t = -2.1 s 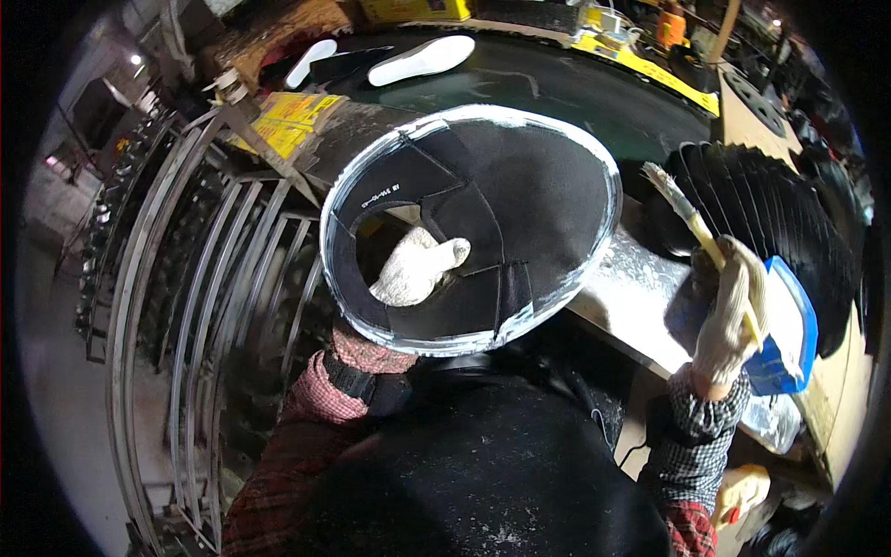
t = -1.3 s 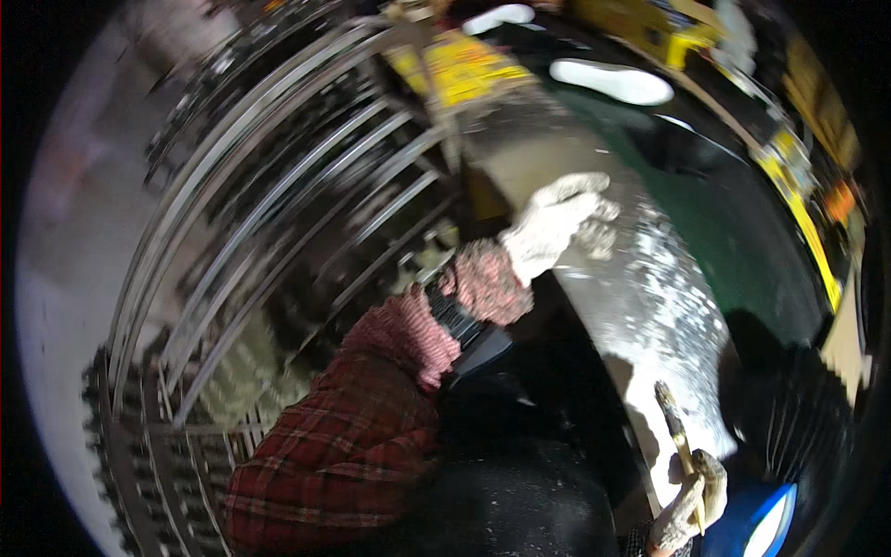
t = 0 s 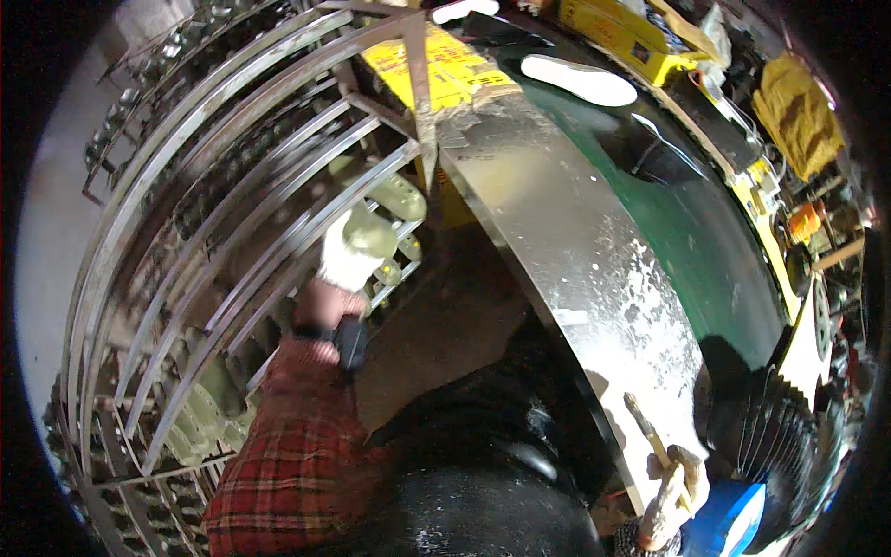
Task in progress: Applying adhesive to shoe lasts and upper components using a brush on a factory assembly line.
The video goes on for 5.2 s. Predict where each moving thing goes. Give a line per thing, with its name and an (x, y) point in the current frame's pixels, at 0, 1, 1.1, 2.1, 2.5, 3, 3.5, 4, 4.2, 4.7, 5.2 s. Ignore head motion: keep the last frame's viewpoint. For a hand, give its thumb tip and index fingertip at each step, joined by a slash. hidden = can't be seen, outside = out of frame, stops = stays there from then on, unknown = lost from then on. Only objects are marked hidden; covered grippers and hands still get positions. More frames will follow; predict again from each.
yellow-handled glue brush: (654, 443) outside outside (595, 498) (618, 489) (698, 387) (691, 385) (702, 484) (724, 524) (748, 555) outside
green shoe last with white insole: (368, 231) (593, 403) (596, 412) (594, 406) (579, 391) (569, 389) (582, 379) (670, 209) (665, 146) stops
black shoe upper: hidden hidden hidden hidden hidden hidden hidden (716, 403) (716, 403) (740, 416) (571, 319)
left hand: (348, 214)/(371, 209) (514, 368)/(551, 402) (526, 376)/(548, 420) (526, 390)/(553, 406) (527, 357)/(559, 374) (497, 359)/(530, 403) (514, 340)/(554, 369) (617, 232)/(620, 231) (722, 346)/(712, 360) (752, 368)/(729, 380) (463, 326)/(477, 340)
right hand: (679, 461)/(674, 450) outside outside (626, 479)/(628, 462) (629, 509)/(633, 490) (693, 413)/(701, 392) (682, 402)/(692, 381) (691, 510)/(709, 496) (714, 556)/(723, 543) outside outside

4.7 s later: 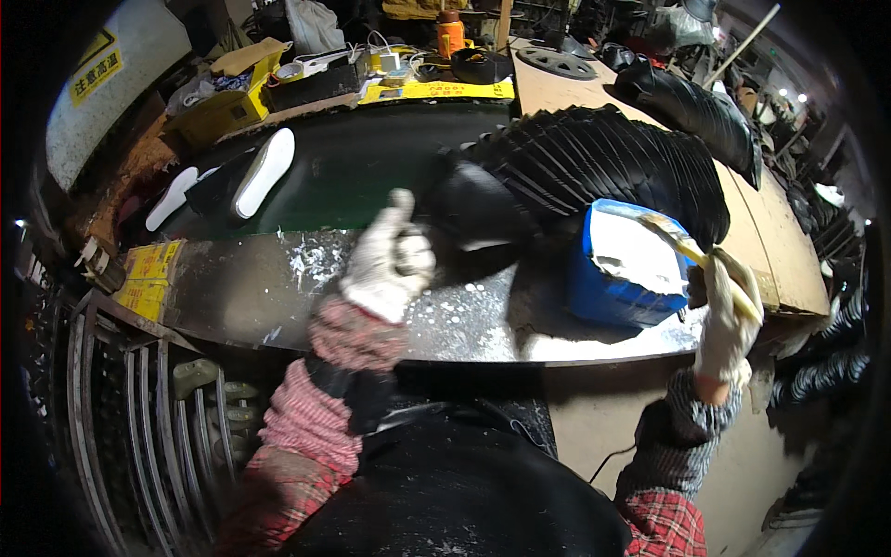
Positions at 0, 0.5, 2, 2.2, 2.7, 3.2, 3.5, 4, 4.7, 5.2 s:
yellow-handled glue brush: (692, 252) (677, 298) (347, 257) (253, 360) (423, 383) (475, 245) (420, 387) (435, 323) (412, 314) (429, 282)
black shoe upper: (473, 216) (304, 330) (356, 337) (360, 295) (344, 280) (312, 297) (306, 315) (230, 190) stops
green shoe last with white insole: (195, 375) (195, 375) (195, 375) (195, 375) (195, 375) (195, 375) (195, 375) (195, 375) (204, 375) (205, 419)
left hand: (396, 193)/(395, 224) (244, 406)/(267, 405) (337, 360)/(342, 331) (338, 390)/(346, 364) (292, 300)/(304, 281) (271, 337)/(286, 313) (278, 336)/(292, 302) (281, 236)/(285, 215) (190, 361)/(201, 362) (215, 482)/(240, 422)
right hand: (717, 265)/(714, 258) (703, 310)/(699, 310) (364, 277)/(365, 258) (274, 383)/(248, 355) (457, 369)/(447, 352) (501, 244)/(491, 235) (463, 373)/(442, 378) (457, 335)/(457, 316) (422, 312)/(438, 303) (451, 307)/(458, 276)

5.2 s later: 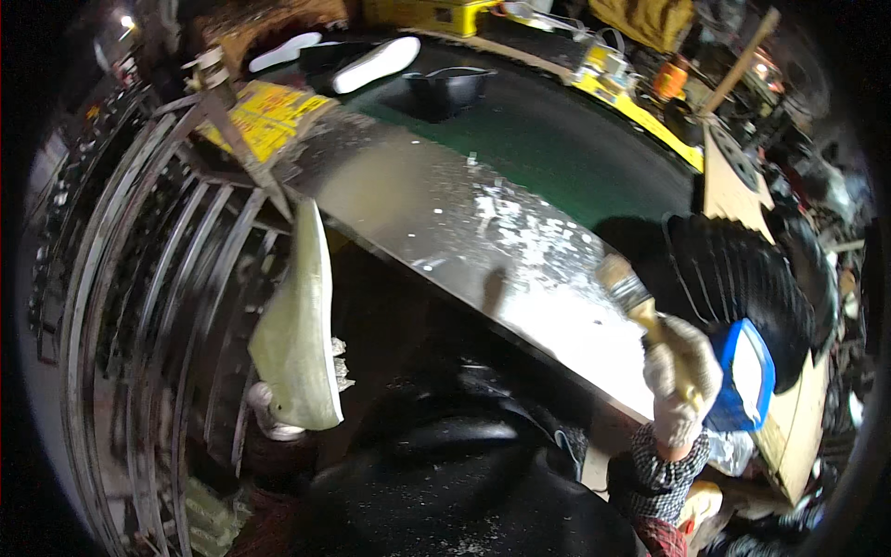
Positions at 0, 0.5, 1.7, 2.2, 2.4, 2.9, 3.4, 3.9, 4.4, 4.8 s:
yellow-handled glue brush: (647, 317) (768, 395) (508, 372) (558, 388) (505, 388) (570, 349) (733, 375) (774, 403) (755, 436) (657, 272)
green shoe last with white insole: (299, 327) (475, 316) (483, 314) (485, 299) (483, 306) (451, 330) (413, 123) (442, 86) stops
black shoe upper: hidden hidden hidden hidden hidden hidden (634, 270) (634, 270) (437, 281) (476, 293)
left hand: (263, 399)/(321, 335) (471, 334)/(521, 322) (411, 329)/(459, 339) (421, 351)/(460, 331) (409, 330)/(453, 340) (388, 339)/(438, 362) (453, 175)/(471, 180) (655, 257)/(643, 269) (379, 323)/(418, 314) (463, 310)/(473, 280)
right hand: (662, 352)/(670, 326) (777, 384)/(770, 388) (519, 370)/(525, 363) (592, 407)/(585, 387) (569, 373)/(551, 360) (586, 369)/(577, 348) (740, 413)/(747, 391) (783, 422)/(785, 411) (763, 444)/(760, 440) (670, 311)/(675, 282)

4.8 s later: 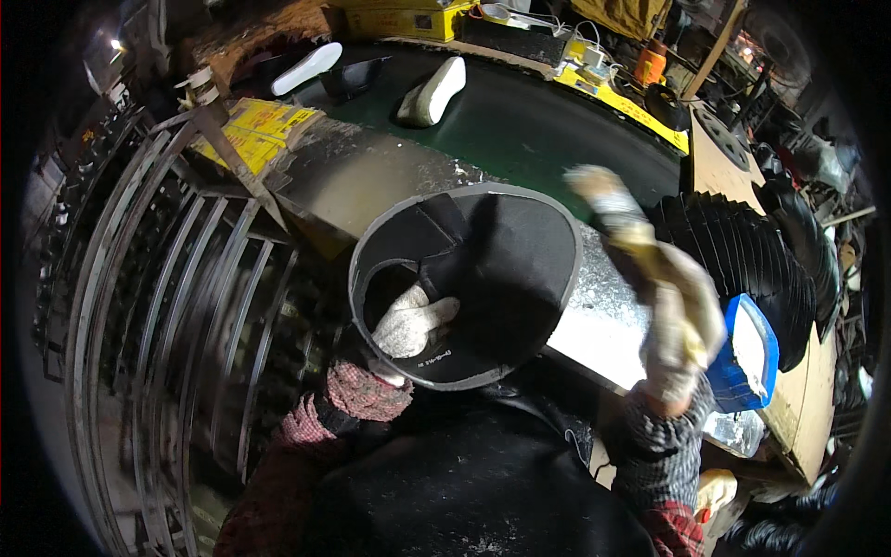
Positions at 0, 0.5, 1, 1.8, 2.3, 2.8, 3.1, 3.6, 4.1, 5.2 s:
yellow-handled glue brush: (638, 244) (588, 211) (458, 409) (590, 421) (601, 352) (544, 335) (497, 342) (596, 326) (769, 372) (536, 256)
black shoe upper: (466, 285) (469, 284) (531, 229) (477, 268) (461, 137) (390, 72) stops
green shoe last with white insole: hidden hidden hidden hidden hidden hidden (174, 460) (322, 354) (454, 282) (474, 321)
left hand: (451, 300)/(460, 270) (454, 276)/(462, 247) (471, 271)/(487, 263) (497, 298)/(512, 279) (482, 201)/(486, 181) (271, 336)/(256, 319) (190, 466)/(174, 464) (265, 388)/(309, 360) (440, 310)/(505, 315) (410, 328)/(450, 333)
right hand: (655, 282)/(658, 253) (607, 230)/(604, 212) (506, 422)/(500, 380) (629, 413)/(627, 396) (624, 364)/(627, 353) (582, 338)/(570, 327) (530, 338)/(529, 330) (630, 342)/(626, 323) (781, 370)/(777, 370) (556, 269)/(550, 263)

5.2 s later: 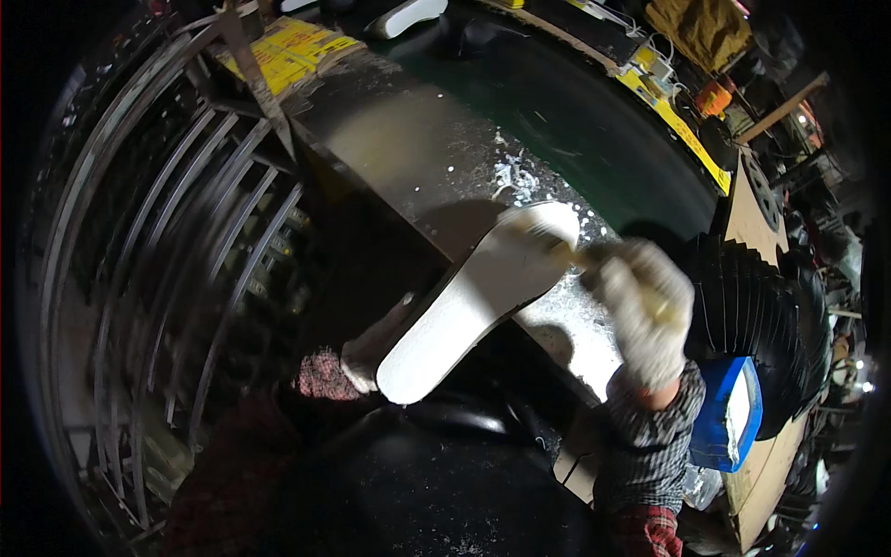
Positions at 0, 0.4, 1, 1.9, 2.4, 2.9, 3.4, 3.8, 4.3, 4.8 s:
yellow-handled glue brush: (578, 260) (490, 384) (626, 263) (637, 356) (736, 463) (753, 436) (691, 340) (677, 337) (462, 430) (703, 375)
green shoe last with white insole: (473, 299) (490, 271) (467, 299) (470, 145) (490, 48) stops
black shoe upper: hidden hidden hidden hidden (672, 292) (514, 229) (486, 290) (459, 254) (572, 245) (529, 253)
left hand: (410, 295)/(452, 311) (416, 290)/(453, 291) (401, 302)/(439, 322) (440, 148)/(460, 157) (673, 257)/(660, 255) (481, 192)/(515, 200) (473, 310)/(489, 264) (452, 270)/(466, 258) (520, 241)/(525, 251) (531, 295)/(530, 304)
right hand: (596, 282)/(590, 272) (552, 376)/(534, 350) (628, 302)/(637, 279) (629, 406)/(647, 378) (736, 493)/(746, 478) (756, 446)/(753, 446) (700, 390)/(711, 365) (700, 329)/(681, 311) (483, 457)/(488, 412) (713, 400)/(709, 388)

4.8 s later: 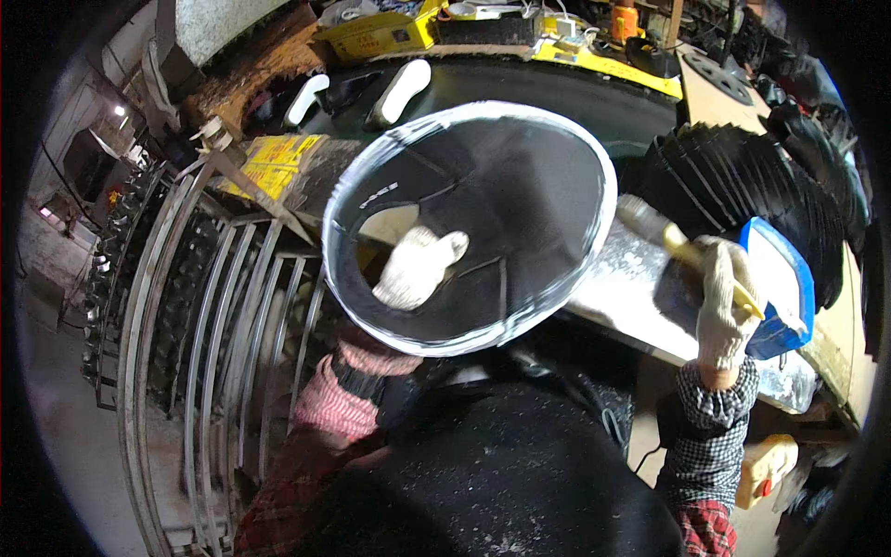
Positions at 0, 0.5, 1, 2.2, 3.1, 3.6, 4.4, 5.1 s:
yellow-handled glue brush: (682, 248) (547, 290) (631, 259) (473, 317) (803, 309) (501, 249) (490, 242) (557, 195)
black shoe upper: (469, 227) (489, 265) (452, 140) (397, 98) (397, 98) (397, 98) (397, 98) hidden
green shoe last with white insole: hidden hidden hidden hidden (490, 269) (455, 291) (468, 279) (460, 296)
left hand: (470, 251)/(475, 260) (483, 280)/(490, 254) (453, 188)/(449, 182) (260, 490)/(262, 487) (427, 300)/(509, 278) (421, 313)/(452, 306) (420, 295)/(456, 291) (411, 315)/(454, 320)
right hand: (708, 266)/(699, 257) (584, 331)/(579, 277) (647, 272)/(649, 262) (497, 322)/(502, 307) (816, 298)/(811, 307) (523, 270)/(526, 244) (509, 228)/(505, 228) (574, 204)/(572, 195)

